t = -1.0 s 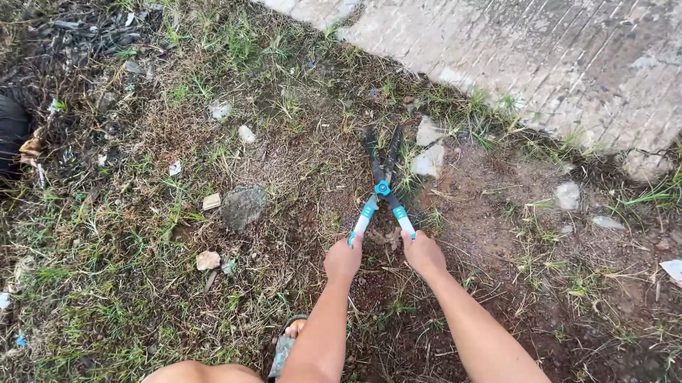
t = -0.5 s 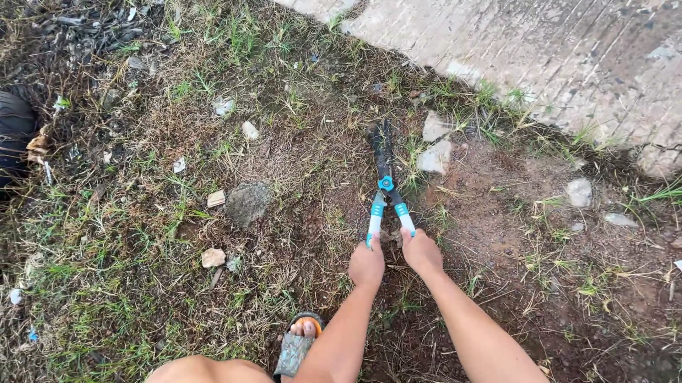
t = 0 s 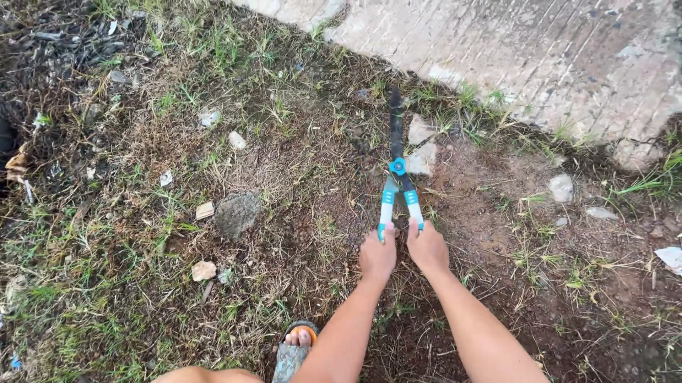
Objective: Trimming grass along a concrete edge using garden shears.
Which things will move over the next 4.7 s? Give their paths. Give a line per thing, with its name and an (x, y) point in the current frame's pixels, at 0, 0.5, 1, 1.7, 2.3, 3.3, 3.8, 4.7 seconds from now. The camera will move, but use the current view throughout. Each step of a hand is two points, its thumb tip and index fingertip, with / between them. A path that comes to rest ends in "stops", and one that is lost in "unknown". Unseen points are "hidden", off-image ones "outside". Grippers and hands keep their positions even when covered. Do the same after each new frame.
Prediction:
garden shears with teal and white handles: (397, 167) (399, 183) (445, 182) (538, 197) (532, 204) (548, 183) (508, 130) outside
left hand: (387, 224)/(382, 239) (383, 237)/(378, 242) (403, 218)/(390, 226) (480, 226)/(464, 226) (471, 226)/(454, 227) (502, 221)/(482, 226) (473, 197)/(463, 210) (296, 174)/(320, 244)
right hand: (412, 220)/(421, 231) (418, 233)/(428, 241) (468, 234)/(476, 246) (534, 257)/(534, 273) (543, 261)/(546, 282) (537, 236)/(537, 253) (508, 193)/(511, 212) (448, 170)/(451, 202)

